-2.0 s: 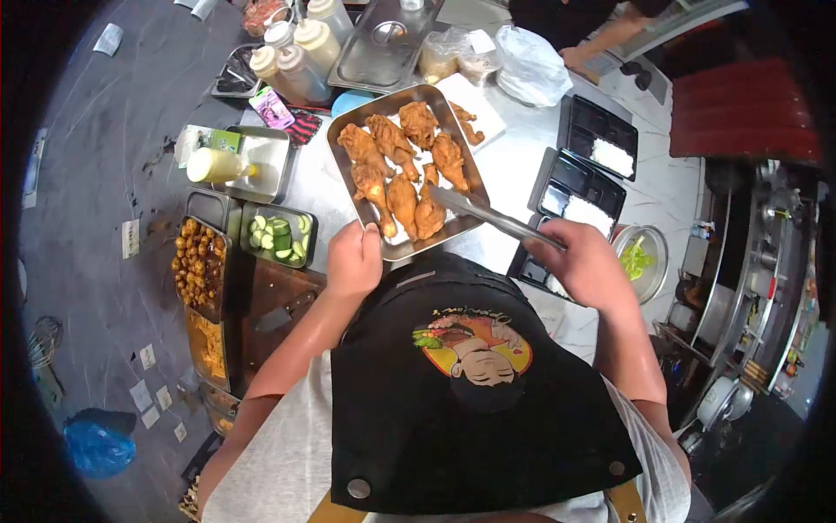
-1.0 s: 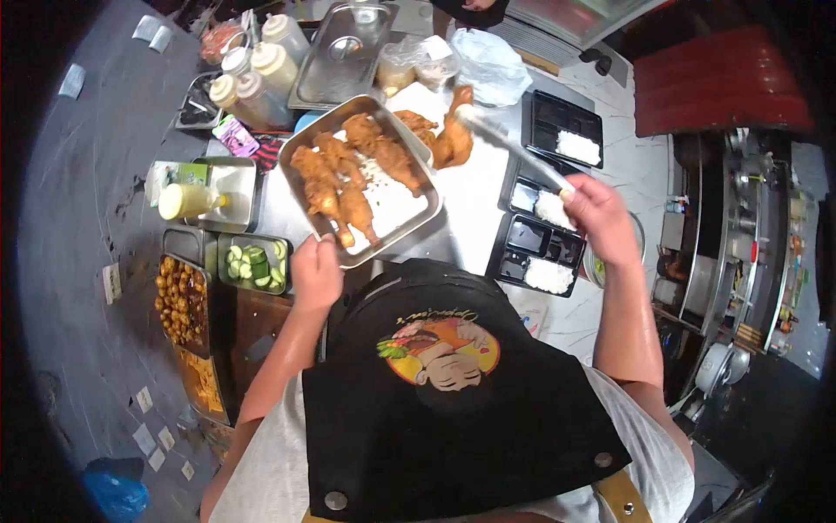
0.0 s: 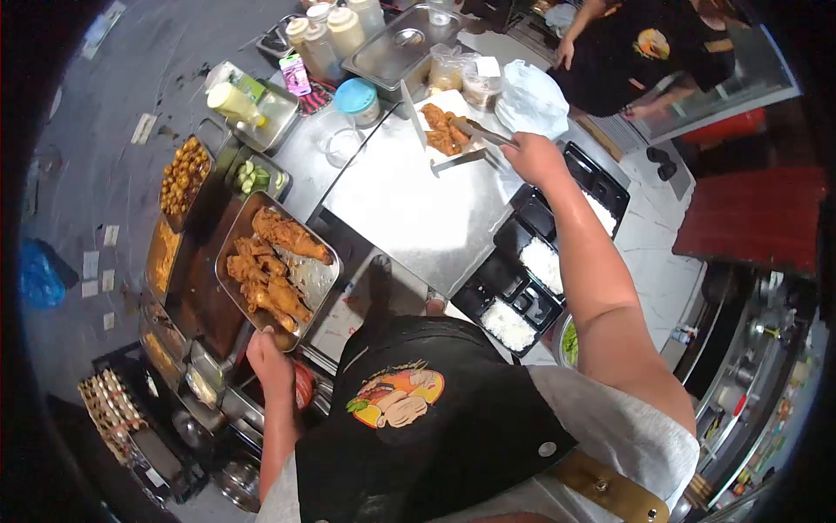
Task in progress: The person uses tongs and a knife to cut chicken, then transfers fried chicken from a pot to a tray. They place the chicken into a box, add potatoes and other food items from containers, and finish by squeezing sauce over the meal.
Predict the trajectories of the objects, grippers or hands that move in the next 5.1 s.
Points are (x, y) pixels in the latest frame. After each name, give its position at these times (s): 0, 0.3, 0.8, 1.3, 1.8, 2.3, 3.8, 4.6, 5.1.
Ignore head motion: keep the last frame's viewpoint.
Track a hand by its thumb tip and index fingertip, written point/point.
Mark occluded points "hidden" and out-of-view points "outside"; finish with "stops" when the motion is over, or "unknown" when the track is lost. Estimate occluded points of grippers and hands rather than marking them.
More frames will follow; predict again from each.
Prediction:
metal tray of fried chicken: (278, 269) (263, 308) (188, 510) hidden hidden hidden hidden hidden hidden
silver metal tongs: (486, 133) (497, 138) (306, 274) (174, 400) (189, 428) (194, 423) (491, 197) hidden hidden
fried chicken drumstick: (457, 133) (457, 133) (457, 133) (457, 133) (457, 133) (457, 133) (457, 133) (438, 147) (356, 226)
white paper takeout box: (447, 131) (447, 131) (447, 131) (447, 131) (447, 131) (447, 131) (447, 131) (433, 128) (351, 211)
left hand: (269, 324)/(276, 337) (262, 361)/(268, 362) outside unknown
right hand: (504, 148)/(514, 145) (524, 151)/(543, 148) (235, 214)/(248, 184) (174, 387)/(180, 383) (183, 415)/(185, 408) (192, 414)/(196, 406) (490, 168)/(497, 167) (469, 130)/(478, 128) (406, 231)/(403, 218)

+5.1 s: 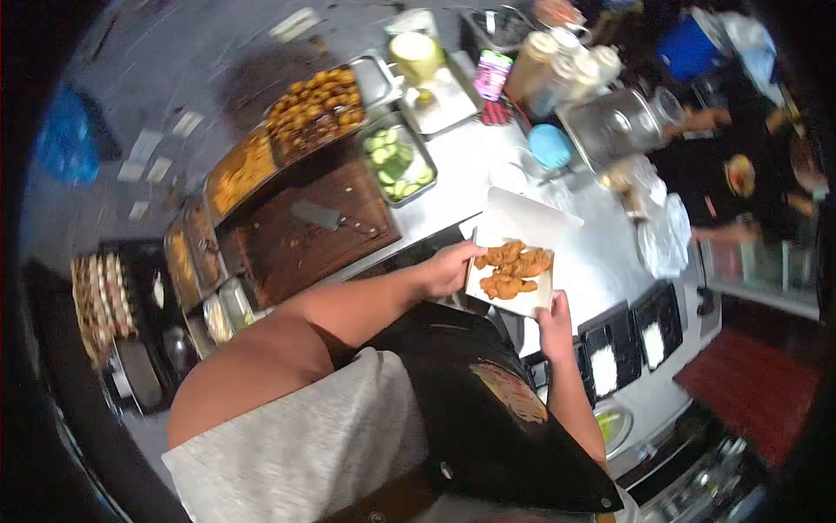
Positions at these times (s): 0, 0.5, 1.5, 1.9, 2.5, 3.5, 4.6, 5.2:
fried chicken drumstick: (506, 285) (333, 317) (202, 336) (177, 317) (187, 283) hidden hidden hidden
white paper takeout box: (512, 272) (305, 312) (194, 330) (170, 309) (176, 278) (175, 251) (179, 252) (173, 263)
black tongs: (206, 246) (206, 246) (211, 258) (223, 187) (214, 171) (176, 229) (177, 254) (243, 169)
portion of orange fish cake slices: hidden hidden hidden hidden (205, 184) (172, 250) (173, 269) (188, 272)
left hand: (485, 246)/(502, 242) (296, 295)/(321, 279) (196, 347)/(205, 330) (170, 327)/(179, 304) (176, 291)/(186, 276) (175, 253)/(185, 235) (178, 255)/(191, 236) (168, 274)/(178, 258)
right hand: (539, 307)/(541, 293) (377, 320)/(375, 303) (227, 250)/(225, 235) (233, 181)/(230, 166) (223, 166)/(228, 151) (187, 230)/(186, 211) (189, 246)/(185, 229) (260, 176)/(266, 160)

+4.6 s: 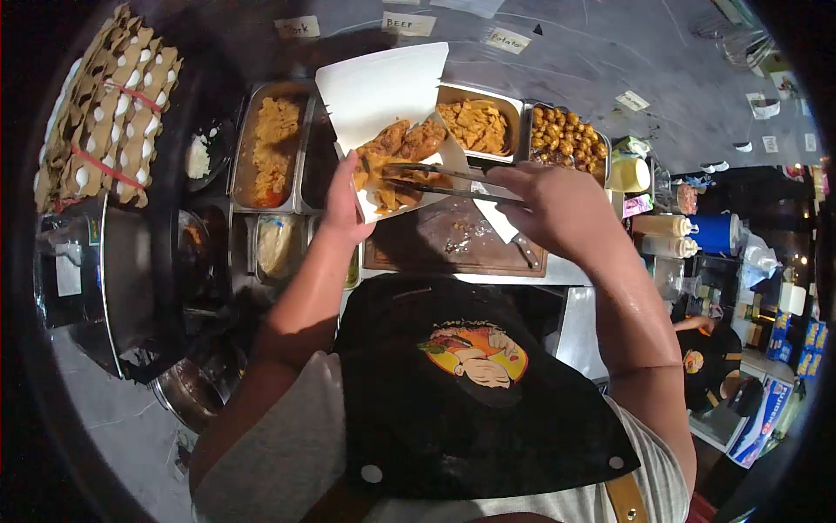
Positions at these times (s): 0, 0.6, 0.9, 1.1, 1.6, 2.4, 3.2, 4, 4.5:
white paper takeout box: (402, 162) (340, 158) (357, 154) (388, 145) (371, 153) (423, 172) (541, 221) (551, 199) (520, 200)
black tongs: (451, 182) (491, 129) (512, 125) (488, 156) (608, 191) (606, 193) (606, 185) (626, 213) (633, 196)
portion of orange fish cake slices: (385, 180) (331, 176) (351, 173) hidden hidden hidden hidden hidden hidden
portion of orange fish cake slices: hidden (476, 116) (454, 97) (400, 133) (389, 146) (439, 167) (551, 222) (541, 207) (534, 198)
bunch of glazed baby potatoes: hidden hidden hidden hidden hidden hidden (584, 167) (590, 188) (506, 200)
left hand: (354, 148)/(385, 140) (294, 155)/(318, 143) (308, 146)/(335, 135) (337, 135)/(368, 125) (324, 147)/(345, 138) (389, 167)/(406, 158) (516, 199)/(532, 194) (530, 176)/(538, 172) (492, 187)/(504, 177)
right hand: (517, 208)/(506, 175) (512, 158)/(517, 147) (548, 159)/(552, 140) (536, 195)/(533, 161) (618, 228)/(632, 208) (608, 220)/(613, 207) (618, 205)/(617, 185) (637, 232)/(633, 207) (655, 221)/(654, 199)

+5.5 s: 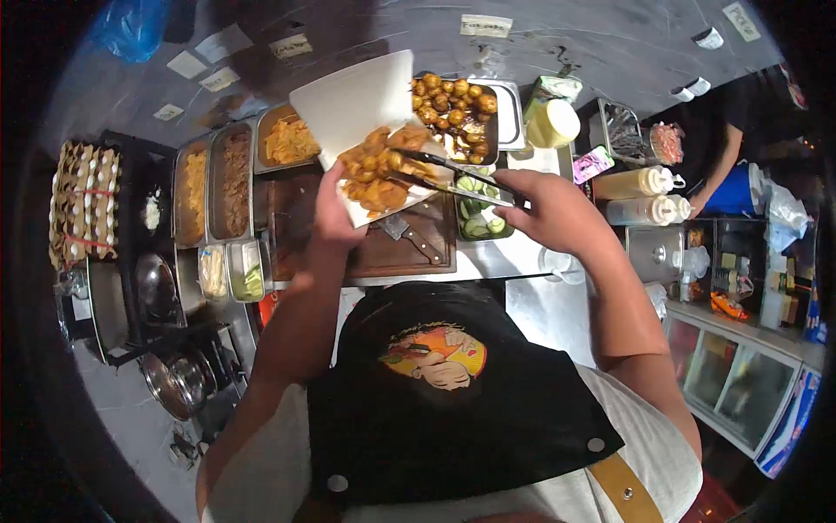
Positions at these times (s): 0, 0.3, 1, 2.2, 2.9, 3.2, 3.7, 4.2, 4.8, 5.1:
white paper takeout box: (388, 170) (367, 172) (329, 199) (216, 220) (288, 236) (448, 284) (542, 311) (518, 260) (516, 233) (548, 245)
black tongs: (457, 178) (488, 168) (501, 141) (335, 126) (327, 128) stops
squeeze bottle of cream sauce: (658, 211) (658, 211) (658, 211) (658, 211) (658, 211) (658, 211) (658, 211) (657, 211) (673, 221) (757, 320)
bunch of glazed baby potatoes: (366, 170) (349, 175) (311, 201) (207, 224) (276, 232) (438, 278) (536, 307) (510, 255) (508, 226) (540, 238)
left hand: (339, 162)/(368, 150) (321, 166)/(346, 152) (280, 195)/(312, 178) (180, 226)/(204, 201) (251, 210)/(286, 207) (445, 245)/(458, 260) (539, 283)/(541, 283) (508, 226)/(518, 234) (505, 195)/(517, 213) (539, 208)/(550, 222)
right hand: (505, 209)/(502, 174) (536, 204)/(533, 168) (549, 150)/(547, 142) (377, 131)/(377, 105) (377, 237)/(388, 223) (489, 375)/(496, 367) (635, 336)/(637, 327) (654, 218)/(675, 200) (672, 224)/(695, 221) (769, 335)/(788, 336)

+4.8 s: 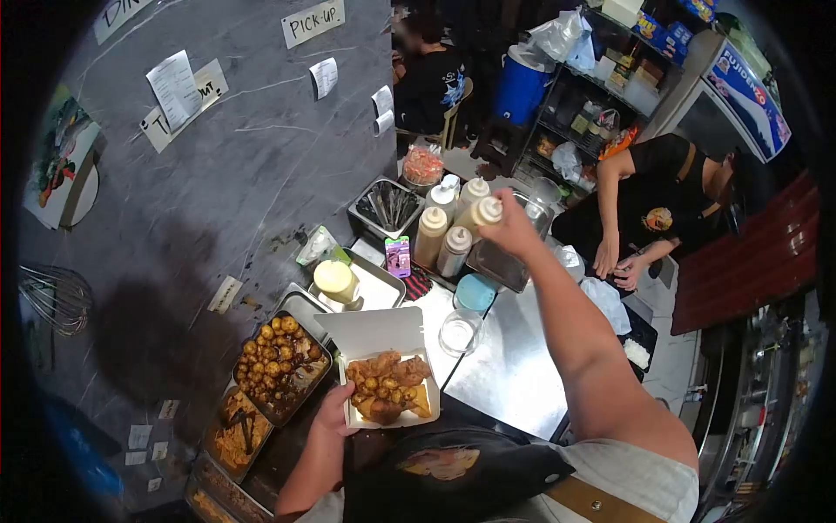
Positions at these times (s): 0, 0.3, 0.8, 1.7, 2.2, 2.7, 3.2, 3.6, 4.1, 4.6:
white paper takeout box: (388, 386) (409, 374) (531, 359) (401, 372) (369, 377) (372, 369) (367, 365) (413, 350) (524, 354) (541, 362)
squeeze bottle of cream sauce: (481, 218) (608, 212) (612, 385) (533, 216) (471, 214) (468, 222) stops
translucent squeeze bottle of orange sauce: (473, 195) (473, 195) (473, 195) (473, 195) (473, 195) (476, 190) (503, 182) (649, 229) (587, 379) (598, 385)
bunch of glazed baby potatoes: (379, 388) (398, 378) (524, 357) (390, 371) (358, 376) (362, 370) (356, 366) (403, 350) (517, 351) (531, 359)
left hand: (352, 379)/(378, 370) (371, 370)/(396, 357) (503, 344)/(524, 337) (359, 367)/(384, 351) (328, 374)/(351, 355) (329, 369)/(351, 348) (324, 365)/(345, 345) (369, 344)/(394, 331) (502, 338)/(521, 328) (520, 343)/(540, 337)
right hand: (480, 225)/(494, 193) (633, 205)/(656, 159) (612, 405)/(599, 356) (522, 214)/(543, 181) (456, 214)/(475, 192) (470, 195)/(481, 177) (497, 178)/(519, 157) (663, 241)/(624, 194) (610, 398)/(605, 362) (614, 381)/(606, 366)

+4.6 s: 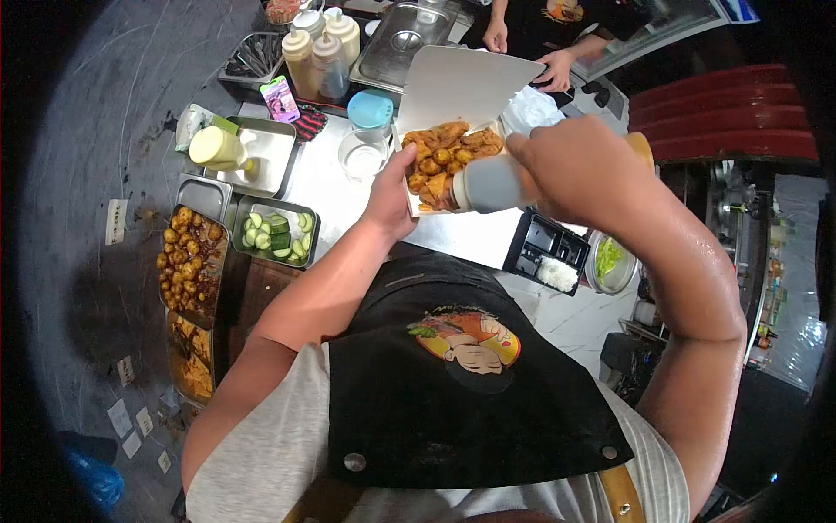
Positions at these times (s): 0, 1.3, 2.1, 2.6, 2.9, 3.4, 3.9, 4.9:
white paper takeout box: (451, 162) (436, 168) (442, 165) (447, 170) (443, 166) (423, 162) (334, 184) (410, 198)
translucent squeeze bottle of orange sauce: (529, 179) (550, 174) (572, 160) (534, 136) (544, 132) (524, 145) (463, 111) (371, 13)
bunch of glazed baby potatoes: (436, 160) (425, 164) (432, 161) (438, 163) (433, 159) (413, 157) (324, 182) (401, 196)
left hand: (414, 140)/(445, 133) (389, 144)/(424, 137) (396, 141)/(426, 134) (403, 139)/(435, 134) (398, 136)/(430, 130) (374, 137)/(411, 129) (276, 175)/(312, 156) (372, 172)/(398, 176)
right hand: (551, 172)/(535, 152) (584, 175)/(567, 143) (595, 160)/(590, 143) (572, 135)/(570, 121) (583, 132)/(571, 118) (554, 176)/(554, 134) (464, 116)/(461, 75) (484, 131)/(480, 138)

